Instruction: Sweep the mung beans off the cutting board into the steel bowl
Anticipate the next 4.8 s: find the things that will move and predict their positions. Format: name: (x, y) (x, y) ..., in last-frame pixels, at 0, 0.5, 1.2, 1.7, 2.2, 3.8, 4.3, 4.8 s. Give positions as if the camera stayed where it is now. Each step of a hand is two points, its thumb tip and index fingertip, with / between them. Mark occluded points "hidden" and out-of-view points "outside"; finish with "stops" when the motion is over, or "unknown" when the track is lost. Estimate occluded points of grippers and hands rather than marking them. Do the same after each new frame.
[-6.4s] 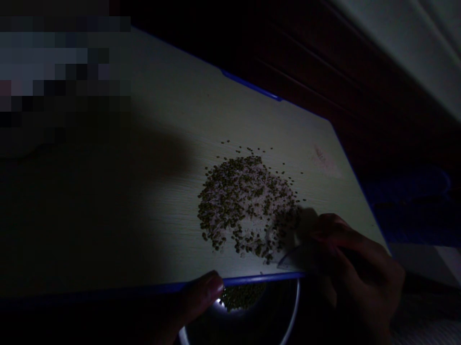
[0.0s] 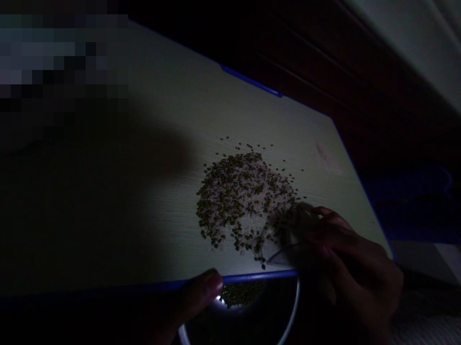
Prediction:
curved metal tweezers: (295, 245) (294, 247) (291, 239) (289, 243) (291, 256) (274, 247) (273, 246) (279, 257)
right hand: (312, 247)/(308, 243) (311, 250)/(304, 247) (312, 245)/(306, 241) (308, 247)/(302, 243) (309, 257)/(304, 254) (297, 260)/(288, 253) (294, 257)/(286, 248) (299, 264)/(290, 263)

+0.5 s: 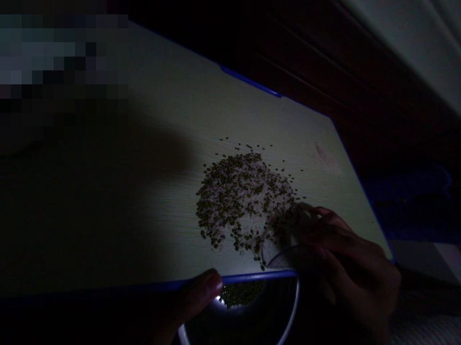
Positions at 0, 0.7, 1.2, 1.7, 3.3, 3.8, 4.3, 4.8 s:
curved metal tweezers: (293, 247) (290, 239) (289, 243) (290, 256) (274, 247) (273, 246) (278, 257) (278, 238)
right hand: (310, 250)/(304, 247) (311, 245)/(305, 241) (307, 247)/(301, 243) (308, 257)/(303, 254) (297, 260)/(288, 253) (294, 257)/(286, 248) (299, 264)/(290, 263) (298, 249)/(291, 243)

